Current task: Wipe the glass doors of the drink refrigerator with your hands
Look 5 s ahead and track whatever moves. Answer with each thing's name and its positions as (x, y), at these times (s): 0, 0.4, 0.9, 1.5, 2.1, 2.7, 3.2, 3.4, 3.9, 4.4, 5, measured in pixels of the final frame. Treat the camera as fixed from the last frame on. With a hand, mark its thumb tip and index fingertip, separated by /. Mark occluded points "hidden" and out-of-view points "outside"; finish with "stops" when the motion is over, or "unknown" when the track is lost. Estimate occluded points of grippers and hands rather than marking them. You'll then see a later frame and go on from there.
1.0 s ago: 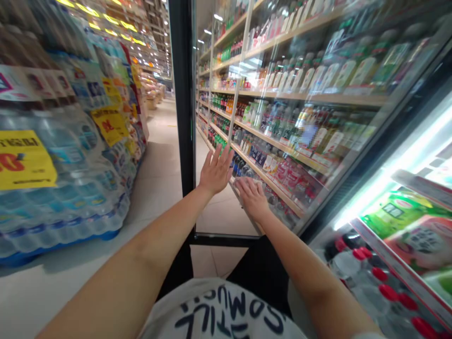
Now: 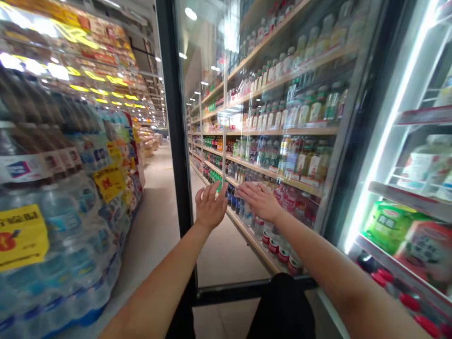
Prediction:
small white tissue: (239, 193) (244, 164) (262, 140) hidden hidden (266, 144) (277, 136) (301, 140) (321, 152) (308, 134) (247, 107)
left hand: (225, 196)/(228, 182) (240, 126)/(243, 104) (239, 127)/(242, 106) (239, 127)/(241, 106) (239, 126)/(242, 106) (242, 125)/(242, 105) (240, 126)/(241, 106) (240, 127)/(241, 105) (238, 128)/(240, 106) (238, 128)/(240, 107) (238, 127)/(234, 104)
right hand: (251, 197)/(239, 186) (255, 170)/(246, 156) (263, 134)/(262, 116) (256, 140)/(257, 122) (279, 147)/(281, 131) (275, 144)/(277, 128) (277, 145)/(278, 129) (297, 144)/(308, 133) (314, 157)/(326, 147) (301, 139)/(314, 126) (247, 119)/(244, 100)

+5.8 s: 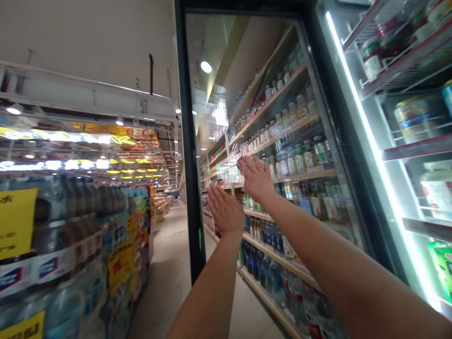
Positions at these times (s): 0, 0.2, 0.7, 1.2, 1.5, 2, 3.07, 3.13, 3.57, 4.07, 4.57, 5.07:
left hand: (232, 196)/(217, 183) (232, 200)/(218, 186) (231, 210)/(219, 195) stops
right hand: (243, 179)/(234, 165) (234, 183)/(222, 171) (232, 185)/(217, 176) (225, 191)/(215, 181) (223, 190)/(215, 177) (240, 190)/(232, 178) (252, 192)/(242, 181) (260, 186)/(252, 174) (292, 176)/(294, 164) (312, 175)/(322, 168) (228, 204)/(221, 191) (298, 183)/(299, 170)

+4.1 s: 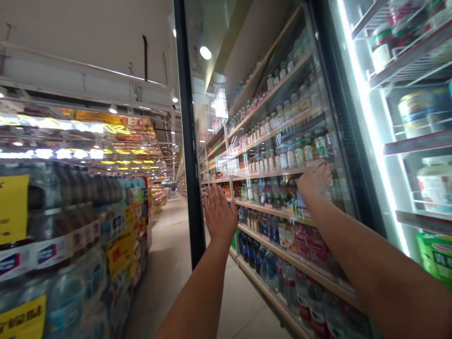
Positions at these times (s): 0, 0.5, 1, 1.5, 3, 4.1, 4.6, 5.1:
right hand: (313, 168)/(323, 161) (229, 195)/(222, 181) (299, 176)/(300, 163) (306, 171)/(319, 163) (254, 187)/(250, 173) (257, 195)/(253, 179) (294, 198)/(288, 185) (290, 196)/(293, 182)

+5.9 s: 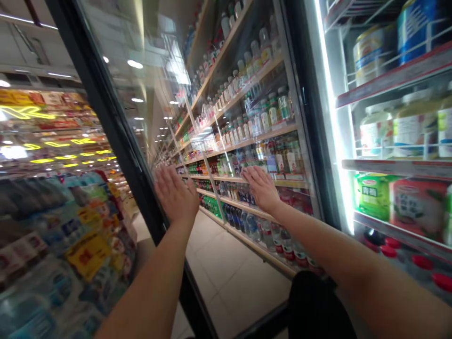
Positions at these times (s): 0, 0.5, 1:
left hand: (191, 180)/(171, 166) (190, 181)/(170, 166) (236, 206)/(232, 184)
right hand: (253, 187)/(243, 173) (237, 204)/(224, 192) (232, 183)/(235, 163)

